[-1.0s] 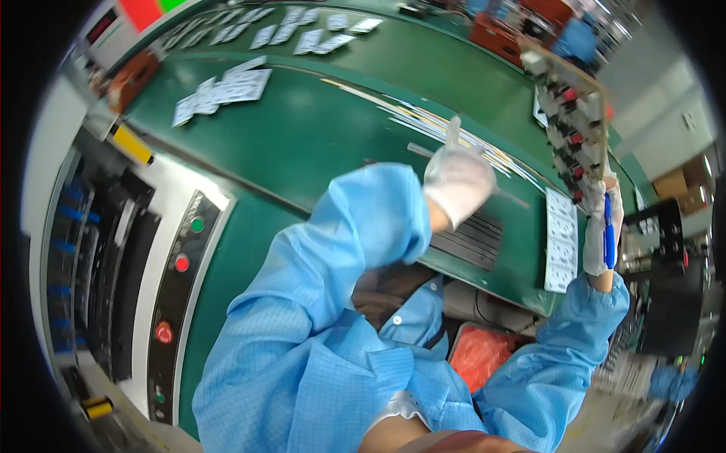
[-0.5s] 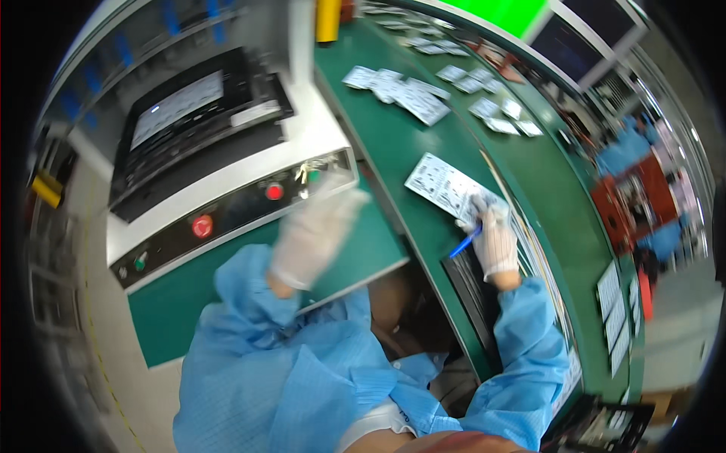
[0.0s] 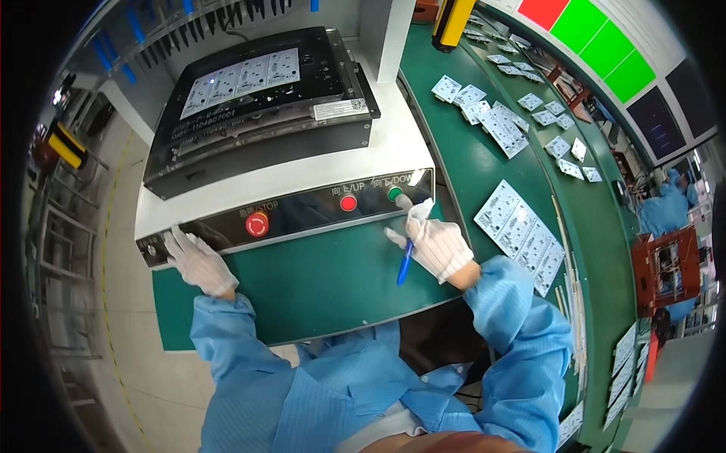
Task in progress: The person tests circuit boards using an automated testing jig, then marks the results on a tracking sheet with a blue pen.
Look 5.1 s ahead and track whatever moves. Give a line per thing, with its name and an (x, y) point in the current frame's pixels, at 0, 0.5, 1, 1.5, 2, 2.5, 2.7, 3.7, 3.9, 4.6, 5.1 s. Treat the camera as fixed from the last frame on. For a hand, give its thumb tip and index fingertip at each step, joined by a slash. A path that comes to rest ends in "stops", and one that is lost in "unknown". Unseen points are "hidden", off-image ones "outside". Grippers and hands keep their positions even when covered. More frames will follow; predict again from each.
blue pen: (405, 260) (377, 295) (558, 336) (556, 327) (594, 350) outside outside (419, 425) (421, 409) (575, 344) (578, 370)
large bundle of thin board edge strips: (574, 294) (574, 294) (575, 316) (573, 311) (601, 323) outside outside hidden hidden hidden hidden
small bunch of thin board edge strips: hidden hidden hidden hidden (573, 367) (573, 367) (573, 367) (573, 367) (573, 367) (579, 342) (568, 320)
left hand: (191, 234)/(172, 223) (220, 223)/(214, 205) (397, 249)/(416, 241) (399, 248)/(418, 237) (402, 249)/(420, 239) (403, 247)/(416, 232) (406, 249)/(419, 235) (404, 253)/(427, 244) (396, 254)/(418, 244) (397, 252)/(411, 240) (395, 253)/(408, 241)
right hand: (395, 232)/(418, 207) (398, 263)/(402, 228) (559, 322)/(579, 323) (567, 326)/(581, 318) (604, 340)/(608, 336) outside outside (463, 343)/(468, 338) (441, 383)/(438, 377) (590, 338)/(587, 346) (592, 358)/(586, 364)

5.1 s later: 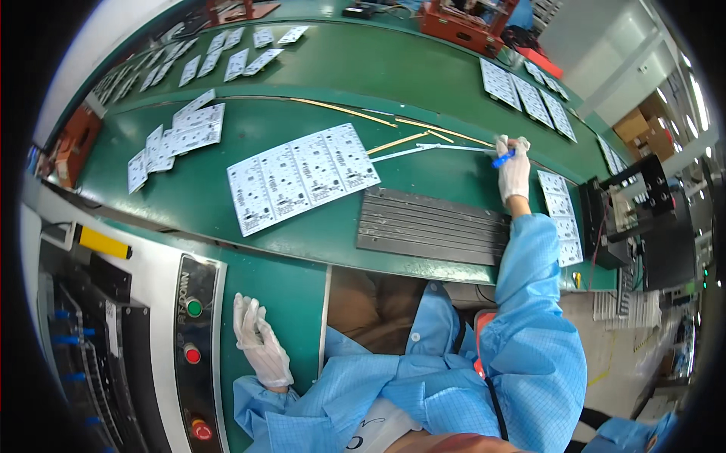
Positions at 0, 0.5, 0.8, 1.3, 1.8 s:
blue pen: (504, 159) (421, 153) (382, 151) (386, 129) (423, 129)
small bunch of thin board edge strips: (442, 140) (403, 128) (376, 120) (382, 113) (422, 117)
left hand: (260, 319)/(254, 301) (294, 318)/(303, 304) (535, 354)/(548, 351) (568, 381)/(589, 356) (404, 404)/(418, 388)
right hand: (501, 138)/(503, 146) (408, 124)/(418, 125) (364, 141)/(376, 127) (383, 106)/(373, 96) (425, 110)/(412, 101)

